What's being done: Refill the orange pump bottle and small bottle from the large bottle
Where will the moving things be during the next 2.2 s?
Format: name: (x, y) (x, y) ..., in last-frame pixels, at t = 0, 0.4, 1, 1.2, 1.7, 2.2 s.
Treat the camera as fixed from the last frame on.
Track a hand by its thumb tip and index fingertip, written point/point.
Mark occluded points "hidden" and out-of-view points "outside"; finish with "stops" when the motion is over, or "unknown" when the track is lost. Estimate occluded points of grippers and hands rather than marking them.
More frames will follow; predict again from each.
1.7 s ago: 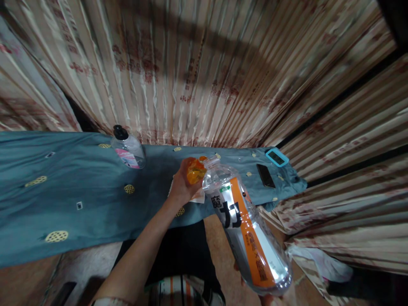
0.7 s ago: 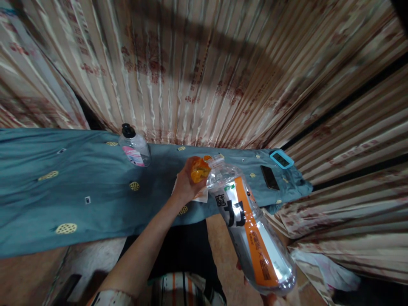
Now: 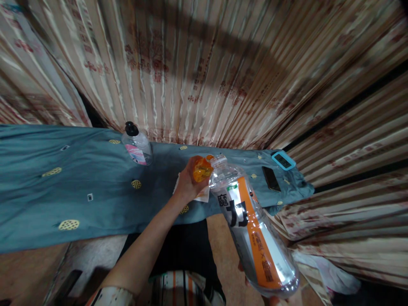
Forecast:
right hand: (273, 257)/(270, 236) (279, 280)/(266, 243) (268, 257)/(261, 240) (269, 259)/(263, 238) (267, 257)/(261, 238) (266, 257)/(262, 239)

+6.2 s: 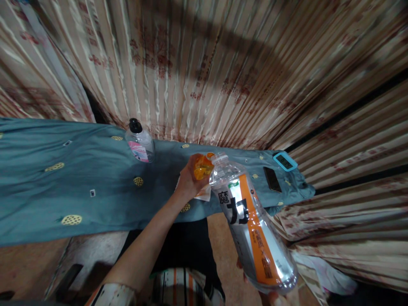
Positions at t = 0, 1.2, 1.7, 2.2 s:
right hand: (274, 284)/(259, 256) (276, 285)/(259, 256) (274, 286)/(262, 256) (276, 286)/(268, 247)

